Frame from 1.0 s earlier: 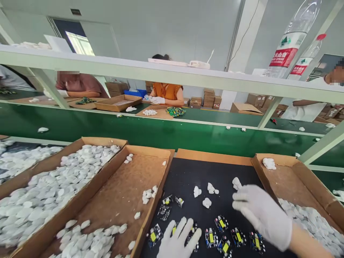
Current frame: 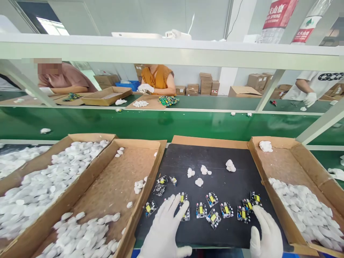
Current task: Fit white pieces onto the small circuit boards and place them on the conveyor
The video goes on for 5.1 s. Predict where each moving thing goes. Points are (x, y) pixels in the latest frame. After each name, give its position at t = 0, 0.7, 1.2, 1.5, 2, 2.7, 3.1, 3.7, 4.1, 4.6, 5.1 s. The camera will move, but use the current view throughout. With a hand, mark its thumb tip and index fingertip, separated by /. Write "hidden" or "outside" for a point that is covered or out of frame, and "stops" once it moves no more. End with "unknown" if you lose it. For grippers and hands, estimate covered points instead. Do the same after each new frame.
small white lump: (191, 172) (192, 171) (189, 166) (193, 169) (203, 176) (201, 176) (197, 173) (192, 168) (189, 165) stops
tiny white piece: (210, 173) (213, 173) (216, 173) (212, 170) (209, 170) (218, 170) stops
left hand: (181, 246)/(186, 202) (191, 171)/(195, 166) (189, 170)/(188, 171) (192, 170)/(191, 173) (205, 178)/(204, 177) (206, 175)/(199, 174) (187, 168)/(192, 164) (196, 170)/(204, 167) (199, 175)/(210, 172) stops
right hand: (252, 225)/(253, 206) (212, 177)/(210, 171) (215, 174)/(212, 175) (214, 172)/(210, 175) (208, 176)/(204, 171) (214, 167)/(214, 166) (218, 168)/(214, 167) (230, 164)/(228, 160) (235, 162)/(230, 161) (236, 164)/(231, 160) (238, 166)/(232, 161)

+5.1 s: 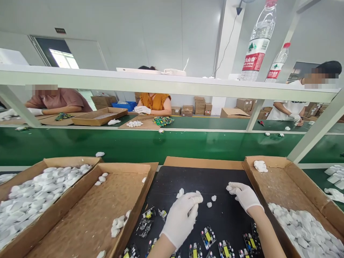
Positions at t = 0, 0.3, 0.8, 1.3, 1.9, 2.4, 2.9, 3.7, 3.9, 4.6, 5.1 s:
small circuit board with yellow block: (208, 237) (208, 237) (208, 237) (208, 237) (209, 235) (206, 218) (203, 207) (201, 213) (202, 215) stops
left hand: (195, 204)/(204, 201) (195, 204)/(204, 202) (194, 203)/(203, 200) (200, 226)/(211, 223) (206, 241)/(209, 227) (200, 223)/(204, 212) (202, 212)/(200, 204) (205, 214)/(206, 199) (207, 215)/(208, 200) (207, 215)/(208, 201) (208, 224)/(209, 204)
right hand: (235, 190)/(227, 185) (230, 189)/(227, 186) (229, 189)/(223, 183) (217, 197)/(209, 193) (214, 201)/(214, 205) (206, 205)/(207, 199) (204, 207)/(204, 197) (202, 210)/(201, 213) (200, 212)/(199, 213) (199, 209)/(201, 215) (197, 215)/(195, 213)

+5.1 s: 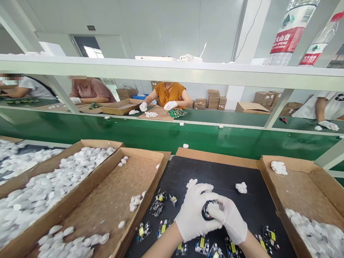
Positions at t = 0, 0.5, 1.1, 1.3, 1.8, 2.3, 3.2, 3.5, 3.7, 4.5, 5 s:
small circuit board with yellow block: (210, 209) (208, 211) (209, 207) (210, 209) (208, 212) (209, 214) (206, 215) (204, 213) (208, 209) stops
left hand: (217, 219)/(219, 199) (215, 216)/(221, 202) (211, 212)/(218, 197) (213, 215)/(219, 200) (219, 223)/(220, 201) (216, 217)/(224, 202) (220, 226)/(222, 207) (217, 218)/(220, 209) (222, 229)/(220, 199) (214, 213)/(219, 200) (213, 212)/(219, 198)
right hand: (207, 208)/(205, 206) (208, 207)/(209, 213) (208, 209)/(208, 208) (207, 211)/(208, 210) (209, 211)/(207, 217) (207, 210)/(203, 210) (206, 219)/(205, 217) (211, 212)/(205, 212) (210, 205)/(207, 208) (205, 210)/(204, 213) (205, 208)/(204, 206)

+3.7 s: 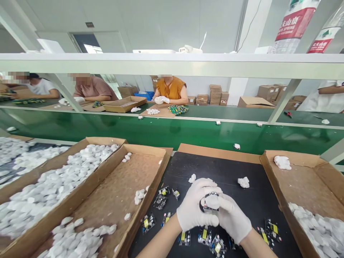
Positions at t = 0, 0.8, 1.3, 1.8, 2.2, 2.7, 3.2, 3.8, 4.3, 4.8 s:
small circuit board with yellow block: (210, 203) (212, 202) (212, 202) (211, 203) (213, 205) (212, 203) (215, 196) (220, 164) (222, 149) (222, 149)
small white lump: (192, 178) (192, 178) (192, 178) (192, 178) (192, 178) (192, 178) hidden hidden (202, 181) (213, 191)
left hand: (224, 222)/(222, 193) (216, 206)/(221, 194) (215, 206)/(221, 193) (221, 212)/(222, 193) (223, 218)/(223, 196) (222, 231)/(219, 194) (189, 174)/(202, 170) (194, 184)/(197, 182) (203, 184)/(203, 182) (212, 189)/(210, 188)
right hand: (212, 199)/(209, 201) (207, 203)/(206, 207) (207, 202)/(205, 200) (211, 198)/(203, 195) (207, 202)/(203, 210) (208, 204)/(203, 206) (211, 192)/(210, 190) (216, 142)/(217, 140) (203, 183)/(204, 177) (216, 192)/(214, 189)

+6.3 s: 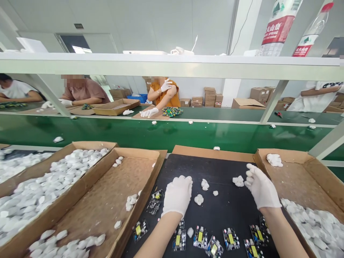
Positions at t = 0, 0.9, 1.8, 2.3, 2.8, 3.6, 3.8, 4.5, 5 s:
small circuit board with yellow block: (231, 239) (231, 239) (231, 239) (231, 239) (230, 222) (209, 190) (210, 192) (211, 200) (212, 202)
larger white lump: (238, 181) (226, 191) (220, 187) hidden hidden hidden hidden hidden hidden
left hand: (189, 184)/(190, 182) (208, 199)/(212, 184) (181, 179)/(183, 167) (215, 212)/(223, 206) (225, 231)/(232, 212) (210, 196)/(210, 177) (214, 197)/(211, 183) (215, 202)/(214, 189) (217, 204)/(220, 192)
right hand: (251, 168)/(247, 166) (226, 181)/(226, 185) (223, 182)/(222, 183) (231, 178)/(224, 176) (233, 180)/(228, 172) (215, 196)/(214, 189) (215, 195)/(215, 190) (216, 200)/(213, 204) (214, 200)/(211, 205)

